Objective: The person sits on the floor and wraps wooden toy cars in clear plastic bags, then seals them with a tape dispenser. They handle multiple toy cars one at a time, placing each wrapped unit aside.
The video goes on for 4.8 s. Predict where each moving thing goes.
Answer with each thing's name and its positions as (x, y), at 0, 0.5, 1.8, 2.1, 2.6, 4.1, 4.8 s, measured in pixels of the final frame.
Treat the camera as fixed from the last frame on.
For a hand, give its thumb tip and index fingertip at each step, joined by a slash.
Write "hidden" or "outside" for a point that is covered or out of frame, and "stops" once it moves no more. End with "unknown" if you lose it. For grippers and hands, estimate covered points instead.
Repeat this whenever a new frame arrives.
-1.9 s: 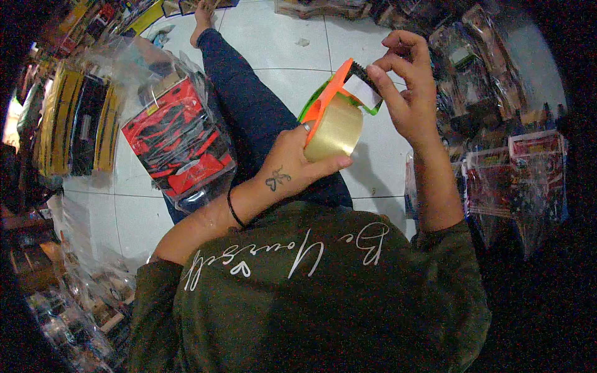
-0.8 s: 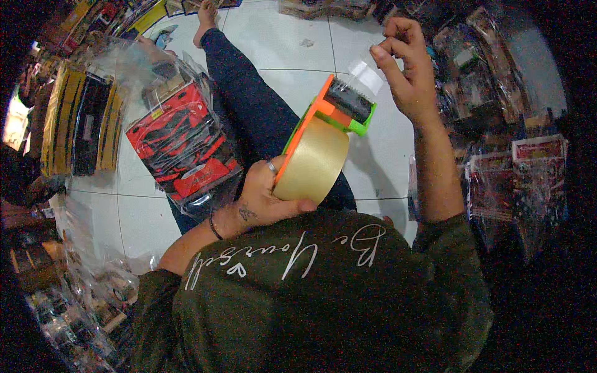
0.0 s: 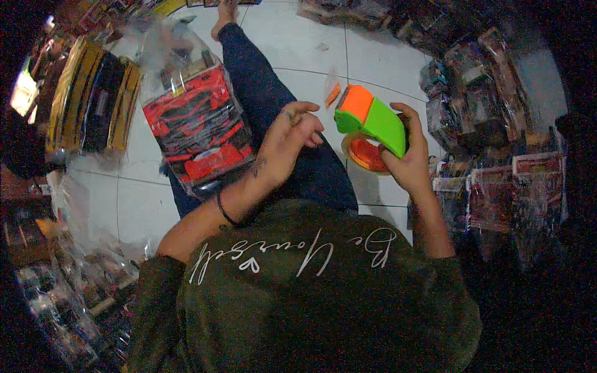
green and orange tape dispenser: (370, 129) (370, 163) (330, 157) (330, 157) (330, 157) (374, 132) (59, 89)
red toy vehicle in clear plastic bag: (198, 124) (198, 124) (198, 124) (207, 130) (213, 139) (222, 95) (210, 80)
left hand: (315, 118)/(313, 109) (321, 124)/(320, 131) (144, 213)/(136, 209) (183, 216)/(155, 203) (204, 42)/(200, 31) (249, 131)/(236, 86) (243, 95)/(229, 51)
right hand: (382, 147)/(394, 109) (396, 187)/(379, 152) (342, 73)/(360, 51) (209, 58)/(200, 13) (226, 83)/(213, 39) (378, 125)/(384, 135) (106, 32)/(108, 23)

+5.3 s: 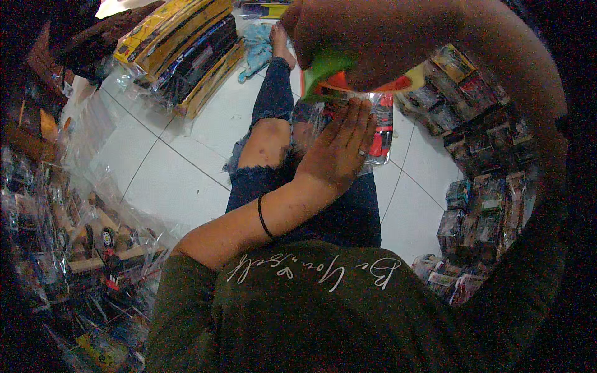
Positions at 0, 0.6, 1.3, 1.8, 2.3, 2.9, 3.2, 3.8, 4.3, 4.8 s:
green and orange tape dispenser: (350, 76) (389, 80) (369, 95) (362, 96) (455, 157) (381, 167) (392, 164) stops
red toy vehicle in clear plastic bag: (353, 126) (347, 126) (352, 131) (353, 133) (350, 127) (366, 136) (340, 148) (350, 118) (355, 132) (359, 136)
left hand: (356, 152)/(368, 116) (353, 157)/(367, 127) (356, 154)/(367, 120) (356, 152)/(369, 120) (348, 162)/(363, 132) (349, 152)/(352, 90) (370, 143)/(364, 115) (339, 125)/(320, 95) (332, 154)/(300, 85) (337, 168)/(361, 54)
right hand: (430, 123)/(407, 92) (417, 48)/(388, 47) (381, 89)/(342, 57) (369, 85)/(329, 68) (459, 175)/(445, 146) (381, 169)/(385, 163) (399, 165)/(405, 158) (400, 87)/(365, 75) (409, 42)/(407, 18) (362, 101)/(353, 86)

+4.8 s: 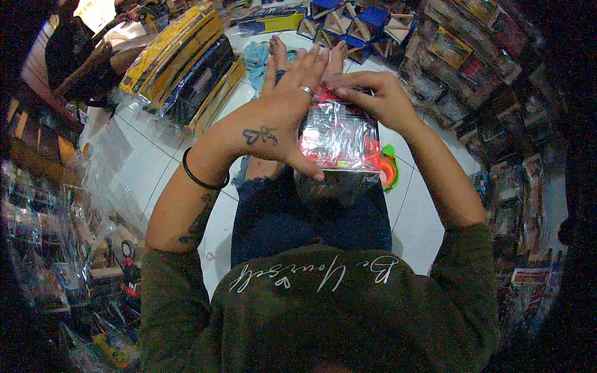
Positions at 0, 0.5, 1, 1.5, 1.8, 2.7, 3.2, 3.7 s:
green and orange tape dispenser: (388, 169) (388, 169) (404, 131) (290, 111) (279, 109) (404, 155) (410, 163) (419, 173)
red toy vehicle in clear plastic bag: (340, 140) (340, 137) (340, 134) (344, 152) (342, 153) (338, 146) (318, 140) (341, 170)
left hand: (319, 175)/(325, 55) (337, 184)/(341, 124) (338, 179)/(340, 131) (336, 179)/(340, 138) (333, 182)/(338, 142) (331, 197)/(317, 139) (265, 93)/(291, 99) (296, 137)/(282, 107)
right hand: (343, 103)/(332, 89) (404, 139)/(415, 131) (418, 135)/(413, 133) (284, 113)/(287, 94) (332, 96)/(286, 85) (409, 167)/(407, 150) (394, 96)/(377, 81) (381, 93)/(343, 92)

